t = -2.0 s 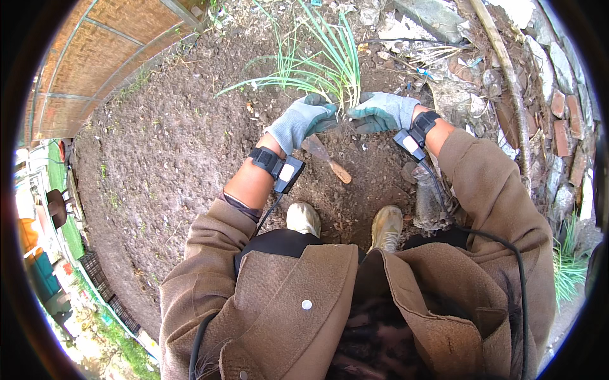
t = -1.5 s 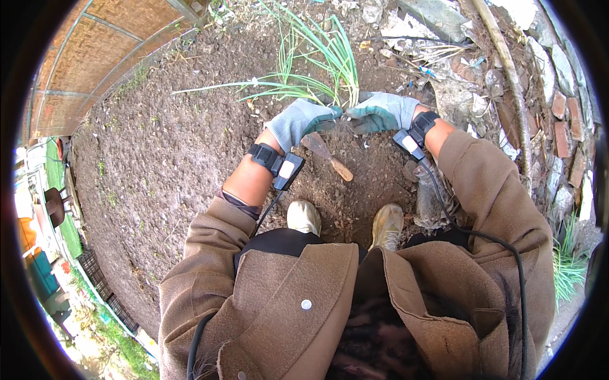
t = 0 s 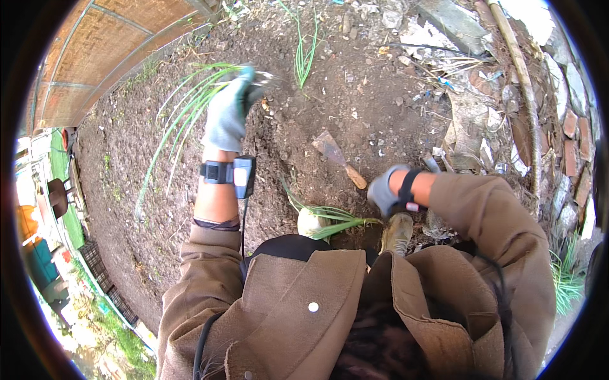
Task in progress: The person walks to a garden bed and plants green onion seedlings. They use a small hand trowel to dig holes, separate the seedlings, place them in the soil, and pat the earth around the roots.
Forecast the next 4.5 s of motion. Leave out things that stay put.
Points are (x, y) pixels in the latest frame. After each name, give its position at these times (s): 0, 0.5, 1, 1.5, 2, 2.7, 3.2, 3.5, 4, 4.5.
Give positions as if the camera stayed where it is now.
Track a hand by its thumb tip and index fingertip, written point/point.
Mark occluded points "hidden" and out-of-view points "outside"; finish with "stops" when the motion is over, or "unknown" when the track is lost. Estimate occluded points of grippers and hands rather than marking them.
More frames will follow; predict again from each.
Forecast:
hand trowel with wooden handle: (341, 161) (341, 161) (341, 161) (341, 161) (365, 111) (369, 80) (367, 82) (371, 87) (366, 89) (366, 88)
slender green onion seedlings with long leaf: (200, 93) (285, 85) (304, 74) (254, 53) outside outside (278, 32) (274, 31) (283, 27) (278, 36)
left hand: (246, 72)/(253, 72) (333, 97)/(335, 102) (336, 110)/(335, 108) (311, 47)/(304, 45) outside (292, 13)/(292, 14) (325, 27)/(324, 28) (320, 28)/(319, 28) (327, 24)/(326, 23) (317, 32)/(315, 32)
right hand: (383, 211)/(380, 201) (339, 107)/(337, 107) (338, 116)/(340, 116) (350, 176)/(361, 158) (369, 130)/(374, 122) (376, 88)/(377, 82) (374, 91)/(373, 90) (373, 95)/(377, 87) (374, 94)/(375, 88) (371, 98)/(369, 93)

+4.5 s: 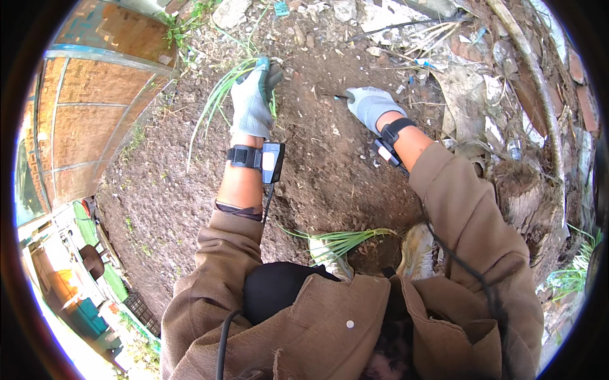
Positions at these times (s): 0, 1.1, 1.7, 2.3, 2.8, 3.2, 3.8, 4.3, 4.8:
hand trowel with wooden handle: (343, 96) (336, 106) (348, 77) (334, 97) (345, 102) (344, 92) (340, 98) (347, 146) (352, 195)
slender green onion seedlings with long leaf: (226, 81) (216, 95) (208, 106) (221, 99) (228, 91) (231, 96) (261, 85) (255, 79) (269, 76)
left hand: (262, 62)/(262, 60) (252, 71)/(253, 68) (252, 68)/(254, 66) (262, 72)/(263, 71) (268, 66)/(268, 64) (269, 71)/(269, 70) (304, 76)/(301, 76) (294, 69)/(292, 67) (314, 74)/(309, 77)
right hand: (350, 105)/(349, 99) (344, 118)/(344, 109) (359, 91)/(354, 78) (347, 105)/(341, 97) (352, 108)/(353, 103) (349, 100)/(351, 90) (347, 99)/(349, 94) (351, 129)/(347, 118) (328, 101)/(326, 91)

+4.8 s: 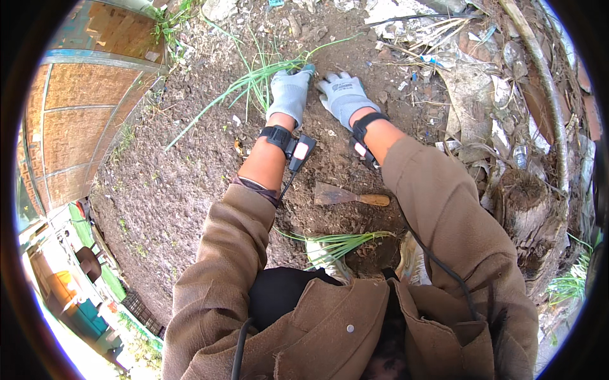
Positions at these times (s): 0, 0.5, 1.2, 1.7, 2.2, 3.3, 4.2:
slender green onion seedlings with long leaf: (261, 73) (282, 71) (312, 98) (309, 103) stops
left hand: (310, 68)/(305, 71) (330, 76)/(316, 80) (327, 84)/(323, 84) (329, 86)/(327, 82) (324, 85)/(320, 76) (323, 113)/(303, 81) (315, 92)/(313, 78)
right hand: (325, 97)/(322, 86) (348, 103)/(347, 90) (354, 133)/(378, 96) (345, 122)/(349, 98) (344, 92)/(338, 71) (355, 107)/(351, 63) (336, 86)/(333, 64)

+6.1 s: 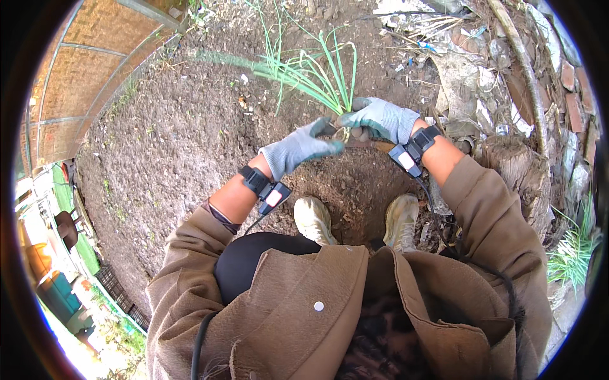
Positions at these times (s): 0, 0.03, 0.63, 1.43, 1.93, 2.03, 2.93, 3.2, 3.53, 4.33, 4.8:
hand trowel with wooden handle: (368, 143) (368, 143) (368, 143) (368, 143) (368, 143) (368, 143) (368, 143) (377, 134) (375, 126) (377, 102) (374, 122)
leafy bunch of green onion seedlings: (322, 85) (322, 85) (327, 87) (313, 81) (318, 70) (311, 69) (145, 85) (202, 32) (319, 27) (267, 18) (328, 37)
left hand: (341, 146)/(336, 123) (340, 141)/(337, 123) (354, 134)/(351, 123) (333, 116)/(334, 110) (323, 107)/(329, 102) (319, 103)/(326, 99) (203, 75)/(203, 65) (263, 49)/(264, 40) (344, 59)/(341, 55) (298, 43)/(297, 41) (352, 71)/(346, 68)
right hand: (340, 123)/(339, 124) (340, 121)/(340, 123) (347, 106)/(347, 111) (345, 125)/(346, 115) (351, 114)/(349, 109) (353, 111)/(353, 106) (371, 151)/(372, 127) (376, 147)/(375, 129) (367, 140)/(370, 127) (372, 117)/(375, 110) (363, 137)/(365, 129)

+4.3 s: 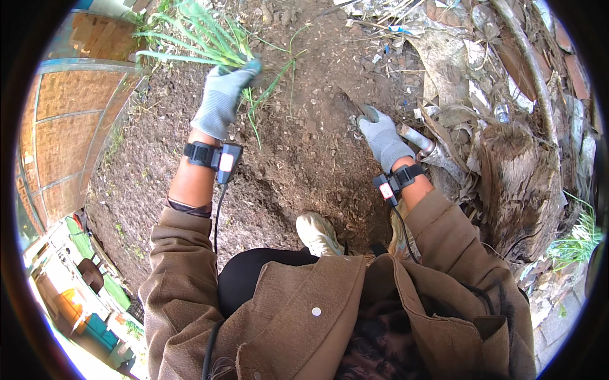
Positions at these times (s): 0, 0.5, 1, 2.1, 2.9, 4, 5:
hand trowel with wooden handle: (355, 108) (358, 130) (358, 113) (359, 109) (362, 121) (331, 189) (331, 189)
leafy bunch of green onion seedlings: (217, 46) (287, 47) (306, 59) (278, 49) (260, 49) (277, 44) (323, 65)
left hand: (256, 63)/(256, 60) (322, 77)/(316, 75) (335, 90)/(330, 86) (314, 74)/(310, 72) (301, 67)/(299, 64) (314, 72)/(309, 68) (343, 102)/(340, 96)
right hand: (358, 118)/(360, 108) (352, 141)/(353, 131) (355, 122)/(358, 114) (357, 126)/(361, 118) (358, 143)/(363, 128) (370, 78)/(384, 78) (358, 96)/(368, 80)

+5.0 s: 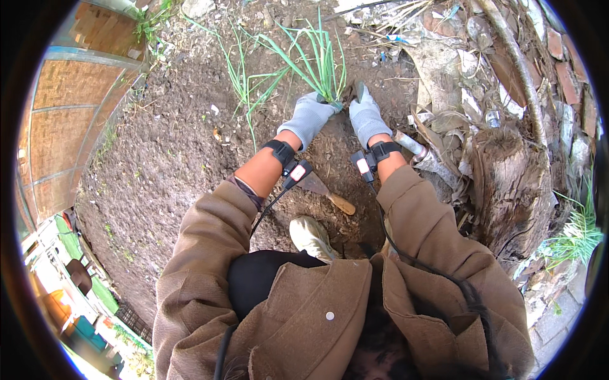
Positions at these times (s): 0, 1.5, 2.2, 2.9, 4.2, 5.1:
leafy bunch of green onion seedlings: (321, 71) (336, 67) (344, 78) (363, 84) stops
left hand: (338, 107)/(336, 102) (336, 104)/(333, 95) (339, 111)/(338, 102) (336, 113)/(335, 98) (330, 128)/(335, 101) (332, 127)/(338, 99)
right hand: (353, 103)/(363, 87) (350, 101)/(351, 95) (359, 106)/(376, 90) (343, 124)/(354, 103) (342, 121)/(343, 121) (346, 119)/(347, 121)

